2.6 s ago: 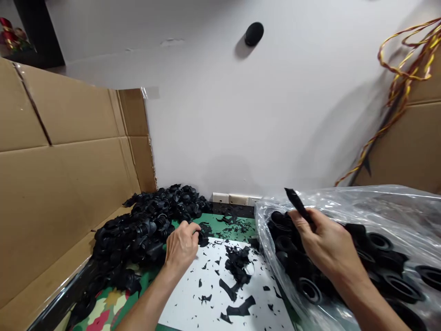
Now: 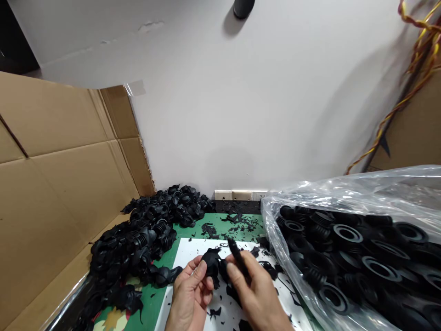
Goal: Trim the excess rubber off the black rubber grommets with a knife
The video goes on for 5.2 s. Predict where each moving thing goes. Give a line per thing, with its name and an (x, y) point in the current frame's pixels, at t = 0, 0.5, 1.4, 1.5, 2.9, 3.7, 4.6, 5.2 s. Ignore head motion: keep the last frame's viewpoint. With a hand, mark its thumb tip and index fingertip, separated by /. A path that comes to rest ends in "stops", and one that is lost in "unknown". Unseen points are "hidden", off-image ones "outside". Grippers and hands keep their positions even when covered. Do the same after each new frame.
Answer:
black-handled trimming knife: (238, 260) (245, 265) (247, 249) (245, 249) (232, 278) (247, 248) (283, 265) (268, 266)
ribbed black rubber grommet: (211, 263) (220, 271) (223, 297) (222, 289) (219, 277) (215, 291) (198, 280) (201, 280)
left hand: (208, 261)/(199, 259) (226, 285)/(213, 260) (230, 309)/(223, 299) (229, 303)/(217, 281) (228, 268)/(221, 267) (212, 271)/(214, 276) (184, 261)/(203, 265) (189, 264)/(206, 271)
right hand: (229, 264)/(225, 263) (231, 264)/(233, 275) (245, 250)/(244, 261) (243, 251)/(244, 261) (233, 276)/(228, 288) (247, 248)/(250, 254) (269, 248)/(251, 248) (242, 255)/(233, 278)

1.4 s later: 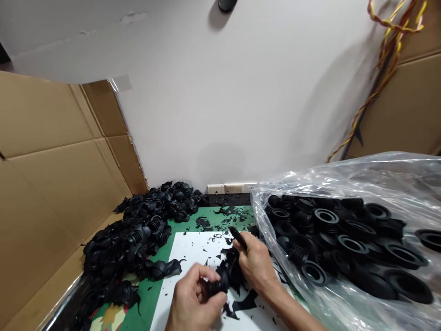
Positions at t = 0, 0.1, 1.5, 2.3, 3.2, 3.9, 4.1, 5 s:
black-handled trimming knife: (239, 239) (237, 239) (226, 267) (240, 238) (271, 249) (258, 252) (248, 260) (246, 258)
ribbed black rubber grommet: (218, 285) (217, 278) (213, 267) (210, 279) (194, 271) (197, 271) (200, 272) (211, 273)
left hand: (225, 296)/(218, 286) (224, 289)/(212, 271) (222, 258)/(215, 258) (207, 261)/(209, 266) (180, 256)/(198, 258) (185, 257)/(202, 263) (191, 258)/(205, 266) (217, 280)/(209, 266)
right hand: (237, 240)/(237, 250) (236, 241)/(237, 250) (227, 265)/(222, 276) (239, 238)/(242, 243) (257, 235)/(242, 237) (233, 243)/(227, 267) (217, 262)/(228, 286) (220, 270)/(226, 281)

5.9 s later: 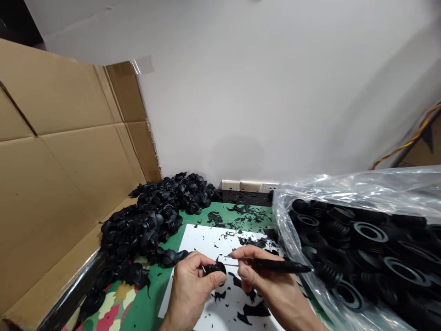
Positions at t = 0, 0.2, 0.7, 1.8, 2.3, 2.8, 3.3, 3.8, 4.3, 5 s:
black-handled trimming knife: (270, 265) (266, 269) (257, 273) (240, 271) (253, 253) (276, 254) (268, 264) (282, 245) (240, 250) (246, 250)
left hand: (221, 273)/(218, 270) (222, 276)/(220, 273) (228, 280)/(224, 279) (205, 246)/(209, 267) (228, 273)/(222, 260) (221, 270)/(220, 267) (223, 271)/(225, 269) (226, 275)/(226, 274) (227, 275)/(221, 258) (225, 274)/(218, 256)
right hand: (237, 262)/(234, 258) (233, 269)/(229, 266) (230, 271)/(228, 280) (222, 272)/(222, 286) (228, 260)/(236, 276) (253, 250)/(239, 244) (237, 265)/(234, 267) (257, 237)/(256, 243) (225, 264)/(228, 274) (227, 256)/(229, 270)

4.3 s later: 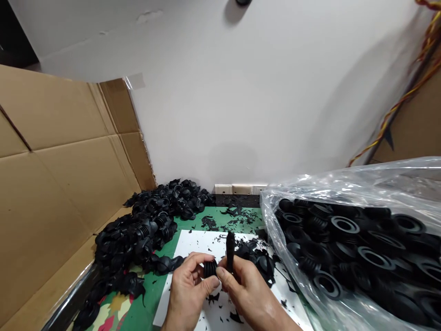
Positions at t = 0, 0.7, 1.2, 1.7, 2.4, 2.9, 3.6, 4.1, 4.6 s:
black-handled trimming knife: (230, 253) (236, 252) (238, 244) (319, 226) (348, 265) (434, 243) (366, 256) (236, 236) (239, 225)
ribbed black rubber grommet: (210, 269) (211, 269) (214, 261) hidden hidden hidden hidden hidden hidden
ribbed black rubber grommet: hidden hidden hidden hidden hidden hidden (232, 252) (224, 243) (213, 245)
clear plastic bag of grommets: (356, 245) (356, 245) (356, 245) (356, 245) (411, 254) (431, 261) (367, 245) stops
left hand: (219, 278)/(214, 261) (217, 276)/(211, 260) (215, 272)/(205, 249) unknown
right hand: (216, 267)/(220, 277) (218, 259)/(221, 273) (219, 252)/(225, 263) (298, 211)/(303, 222) (330, 260)/(302, 284) (384, 232)/(360, 231) (324, 261)/(311, 263) (228, 244)/(224, 246) (231, 231)/(227, 233)

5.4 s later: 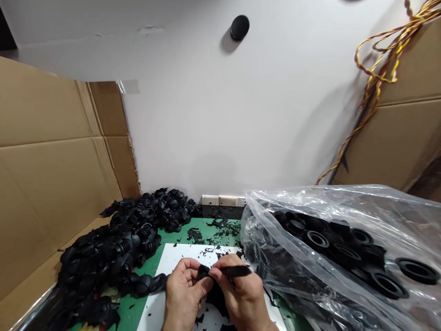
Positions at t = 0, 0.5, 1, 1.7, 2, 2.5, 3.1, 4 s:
black-handled trimming knife: (233, 271) (238, 254) (247, 266) (214, 270) (220, 252) (233, 255) (218, 273) (233, 260)
ribbed black rubber grommet: (205, 274) (200, 287) (203, 277) (202, 287) (204, 289) (199, 279) (201, 279) (194, 294)
left hand: (213, 275)/(199, 269) (200, 272)/(199, 273) (211, 285)/(199, 260) (205, 293)/(203, 268) (210, 299)/(207, 278) (205, 276)/(197, 262) (201, 271)/(196, 274) (194, 283)/(198, 274)
right hand: (219, 262)/(216, 270) (229, 251)/(229, 257) (222, 267)/(221, 267) (209, 278)/(218, 287) (219, 257)/(220, 265) (222, 256)/(221, 262) (209, 271)/(212, 287) (227, 252)/(228, 264)

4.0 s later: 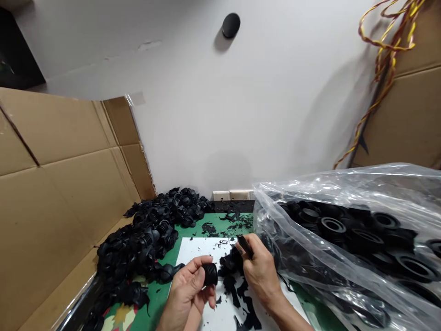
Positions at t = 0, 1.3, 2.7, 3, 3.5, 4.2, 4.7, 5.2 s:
black-handled trimming knife: (245, 246) (258, 243) (237, 261) (236, 265) (237, 259) (237, 260) (236, 257) (227, 271)
ribbed black rubber grommet: (209, 274) (201, 267) (212, 273) (213, 276) (212, 274) (211, 274) (211, 272) (208, 272)
left hand: (208, 265)/(213, 259) (200, 259)/(204, 252) (215, 280)/(210, 261) (220, 284)/(212, 263) (215, 275)/(209, 265) (215, 274)/(210, 265) (214, 271)/(210, 264) (201, 259)/(210, 286)
right hand: (238, 240)/(241, 251) (243, 238)/(244, 242) (217, 270)/(221, 275) (214, 277)/(224, 284) (217, 271)/(227, 280) (215, 270)/(223, 278) (214, 266)/(221, 280) (216, 276)/(220, 284)

